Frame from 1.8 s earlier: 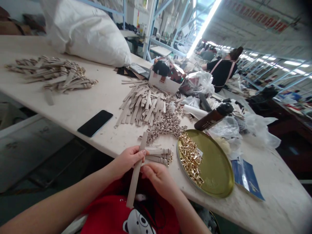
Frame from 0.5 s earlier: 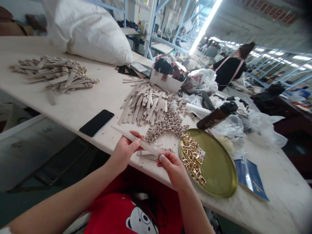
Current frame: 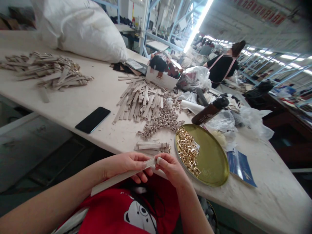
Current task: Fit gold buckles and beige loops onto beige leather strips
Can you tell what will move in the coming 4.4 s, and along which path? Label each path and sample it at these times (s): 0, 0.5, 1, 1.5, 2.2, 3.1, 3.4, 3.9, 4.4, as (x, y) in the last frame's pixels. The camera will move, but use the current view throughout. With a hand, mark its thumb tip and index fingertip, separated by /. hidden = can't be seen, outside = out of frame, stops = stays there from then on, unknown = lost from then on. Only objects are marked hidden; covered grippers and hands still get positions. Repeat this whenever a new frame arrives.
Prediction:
beige leather strip: (124, 175) (148, 157) (148, 160) (152, 145) (152, 149) (146, 146) (150, 149) (149, 160) (148, 162)
gold buckle: hidden hidden hidden hidden hidden (152, 150) (156, 152) (156, 157) (150, 162)
small beige loop: (156, 160) (161, 151) (156, 158) hidden hidden hidden hidden hidden hidden
left hand: (151, 163)/(155, 165) (150, 157)/(150, 164) (150, 162)/(147, 169) (153, 145)/(151, 151) (155, 150)/(152, 158) (151, 149)/(150, 151) (153, 151)/(152, 156) (150, 163)/(149, 167) (150, 163)/(147, 167)
right hand: (159, 159)/(156, 158) (162, 150)/(157, 147) (157, 158)/(157, 151) (158, 152)/(158, 149) (183, 139)/(179, 139) (152, 159)/(150, 158) (157, 152)/(157, 150) (158, 155)/(156, 154) (155, 158)/(152, 162)

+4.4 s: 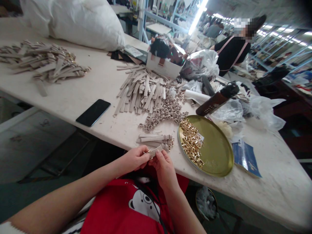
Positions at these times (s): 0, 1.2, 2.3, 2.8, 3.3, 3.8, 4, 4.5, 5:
beige leather strip: (150, 154) (154, 135) (147, 147) (149, 147) (149, 151) (150, 157) (151, 159) (154, 155) (149, 137)
gold buckle: (152, 155) hidden (158, 143) (156, 148) (164, 148) (165, 157) (164, 158) hidden hidden
small beige loop: hidden hidden (152, 147) (150, 147) (152, 152) (153, 158) (153, 159) (157, 156) hidden
small beige loop: hidden (177, 119) (155, 145) (154, 148) (156, 152) (156, 158) (157, 159) (159, 155) hidden
left hand: (152, 155)/(149, 159) (155, 136)/(152, 139) (152, 149)/(154, 144) (153, 148)/(151, 144) (155, 155)/(153, 154) (153, 159)/(155, 159) (155, 162)/(155, 159) (157, 156)/(152, 163) (148, 121)/(147, 122)
right hand: (157, 151)/(154, 154) (176, 121)/(177, 121) (156, 145)/(157, 146) (158, 145)/(153, 145) (159, 149)/(162, 149) (158, 155)/(158, 155) (157, 157)/(158, 156) (164, 151)/(159, 153) (154, 145)/(155, 134)

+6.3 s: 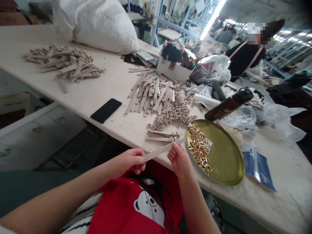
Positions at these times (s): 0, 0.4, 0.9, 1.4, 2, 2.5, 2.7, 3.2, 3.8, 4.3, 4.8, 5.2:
beige leather strip: (158, 152) (149, 159) (150, 147) (161, 139) (161, 147) (164, 138) (164, 138) (161, 142) (151, 147) (158, 146) (159, 151) (158, 155)
gold buckle: hidden hidden hidden hidden hidden (196, 132) (196, 135) (170, 144) (163, 150) (169, 147) (160, 150) (158, 154)
small beige loop: hidden hidden (178, 122) (175, 132) (163, 146) hidden hidden hidden hidden hidden hidden hidden
left hand: (147, 160)/(143, 162) (159, 148)/(157, 159) (162, 138)/(162, 140) (164, 139)/(164, 143) (164, 147)/(162, 146) (165, 137)/(160, 144) (165, 138)/(161, 144) (169, 145)/(167, 148) (161, 147)/(160, 150) (162, 147)/(160, 152) (162, 154)/(160, 157) (162, 157)/(158, 161)
right hand: (173, 143)/(176, 148) (159, 153)/(158, 153) (179, 124)/(177, 125) (178, 133)/(176, 129) (162, 149)/(162, 147) (196, 135)/(195, 134) (194, 133)/(195, 136) (171, 142)/(171, 144) (162, 158)/(161, 160) (170, 148)/(171, 147) (165, 153)/(164, 156) (164, 155)/(162, 157)

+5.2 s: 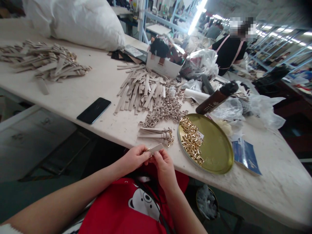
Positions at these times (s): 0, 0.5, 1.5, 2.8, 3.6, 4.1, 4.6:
beige leather strip: (149, 152) (149, 153) (155, 131) (149, 147) (152, 154) (154, 150) hidden
gold buckle: (149, 151) (149, 151) hidden (156, 148) (162, 153) hidden hidden
small beige loop: hidden hidden hidden (152, 147) (154, 154) (156, 150) hidden
small beige loop: hidden hidden (166, 127) (154, 148) (157, 154) (158, 151) hidden
left hand: (153, 154)/(149, 158) (154, 155)/(146, 159) (158, 128)/(157, 132) (155, 148)/(149, 146) (157, 155)/(156, 156) (158, 151)/(154, 156) (158, 135)/(159, 133)
right hand: (155, 151)/(153, 154) (152, 154)/(155, 156) (166, 126)/(171, 127) (158, 147)/(155, 149) (157, 154)/(157, 153) (161, 150)/(155, 149) (165, 132)/(162, 128)

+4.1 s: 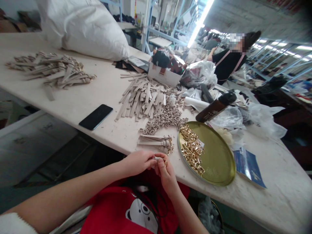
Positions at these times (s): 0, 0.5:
left hand: (158, 160)/(153, 165) (159, 142)/(159, 141)
right hand: (161, 158)/(155, 157) (165, 140)/(163, 135)

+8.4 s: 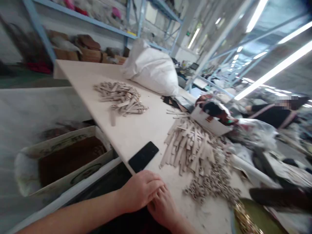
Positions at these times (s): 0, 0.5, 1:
left hand: (159, 193)/(164, 190) (192, 160)/(187, 151) (189, 158)/(187, 146)
right hand: (150, 199)/(144, 189) outside/(203, 226) outside/(205, 229)

